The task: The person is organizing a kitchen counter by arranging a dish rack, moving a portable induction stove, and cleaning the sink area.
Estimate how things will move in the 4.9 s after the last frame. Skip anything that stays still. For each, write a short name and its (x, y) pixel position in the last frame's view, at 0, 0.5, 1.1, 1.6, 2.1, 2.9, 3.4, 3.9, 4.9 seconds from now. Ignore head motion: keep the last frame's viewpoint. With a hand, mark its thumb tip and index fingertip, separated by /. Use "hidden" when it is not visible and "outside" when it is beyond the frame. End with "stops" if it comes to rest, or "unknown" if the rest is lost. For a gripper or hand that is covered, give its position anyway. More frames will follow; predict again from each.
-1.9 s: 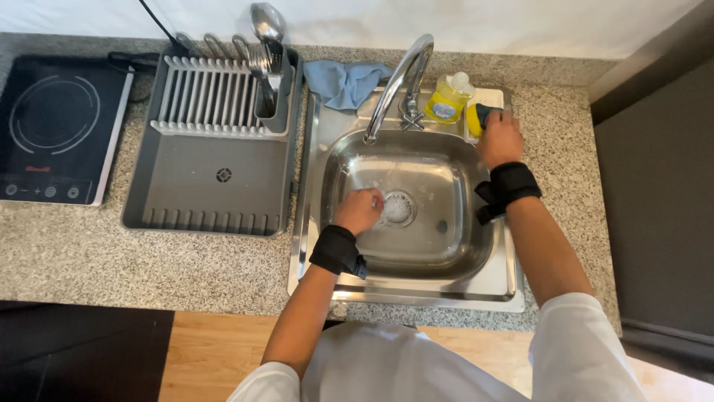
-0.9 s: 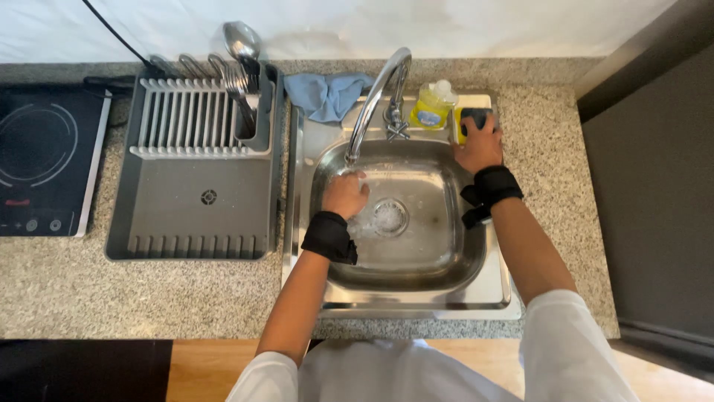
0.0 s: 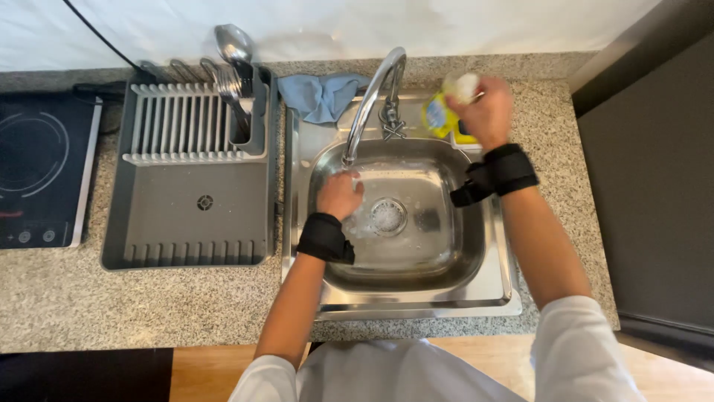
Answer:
yellow dish soap bottle: (446, 109) (518, 110) (513, 107) (523, 117) stops
blue cleaning cloth: (320, 96) (318, 88) (317, 124) (417, 177) (413, 120) (410, 142) (336, 155) (389, 200) (366, 332)
left hand: (360, 186)/(356, 176) (337, 125)/(319, 89) (343, 161)/(332, 143) (404, 171)/(399, 171) (417, 207)/(412, 200) (359, 213)/(356, 205) (339, 196)/(332, 182) (363, 198)/(365, 169) (324, 321)/(338, 301)
right hand: (447, 99)/(467, 91) (525, 95)/(555, 98) (517, 89)/(555, 84) (468, 171)/(480, 142) (410, 140)/(417, 105) (400, 156)/(416, 142) (357, 168)/(351, 166) (388, 206)/(387, 172) (409, 331)/(397, 311)

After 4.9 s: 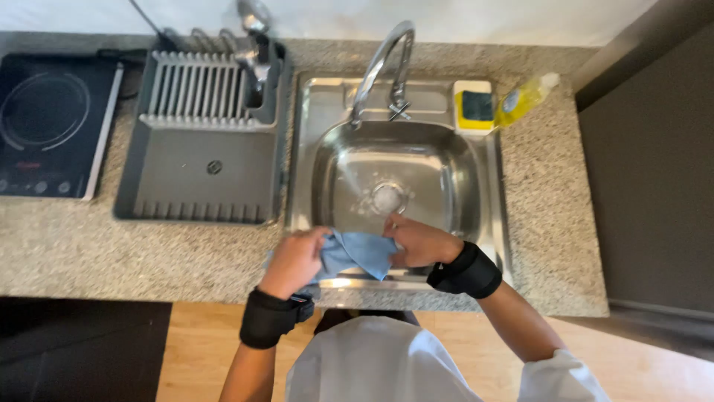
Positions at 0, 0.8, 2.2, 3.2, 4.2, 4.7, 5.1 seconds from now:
blue cleaning cloth: (353, 255) (401, 274) (321, 250) (360, 311) (349, 370) (361, 399) outside
wooden cabinet door: hidden hidden hidden (343, 317) (341, 304) (327, 341) (304, 359)
left hand: (316, 248)/(330, 231) (404, 299)/(409, 269) (321, 286)/(324, 264) (342, 335)/(352, 323) (341, 357)/(342, 345) (385, 382)/(379, 348) outside/(356, 379)
right hand: (393, 265)/(383, 248) (408, 277)/(425, 260) (334, 278)/(313, 243) (375, 336)/(373, 316) (389, 344)/(388, 305) outside/(372, 393) outside/(370, 395)

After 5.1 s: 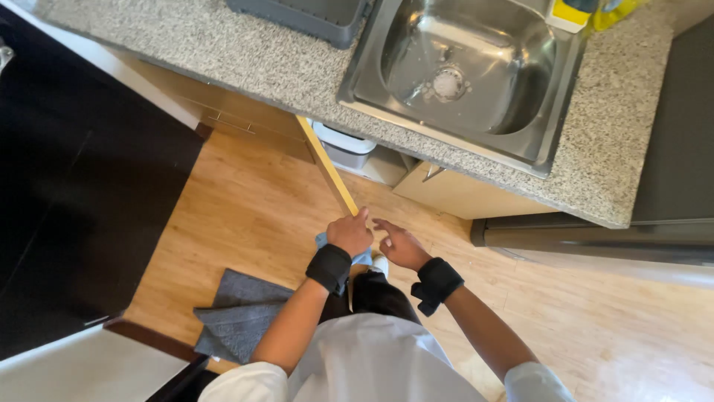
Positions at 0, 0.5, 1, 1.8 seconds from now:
blue cleaning cloth: (344, 249) (324, 270) (342, 277) (378, 260)
wooden cabinet door: (327, 170) (314, 184) (334, 190) (376, 175)
left hand: (366, 230)/(365, 212) (334, 249)/(324, 213) (353, 260)/(346, 228) (383, 245)/(378, 237)
right hand: (384, 243)/(376, 221) (341, 251)/(342, 239) (357, 251)/(371, 249) (417, 200)/(417, 185)

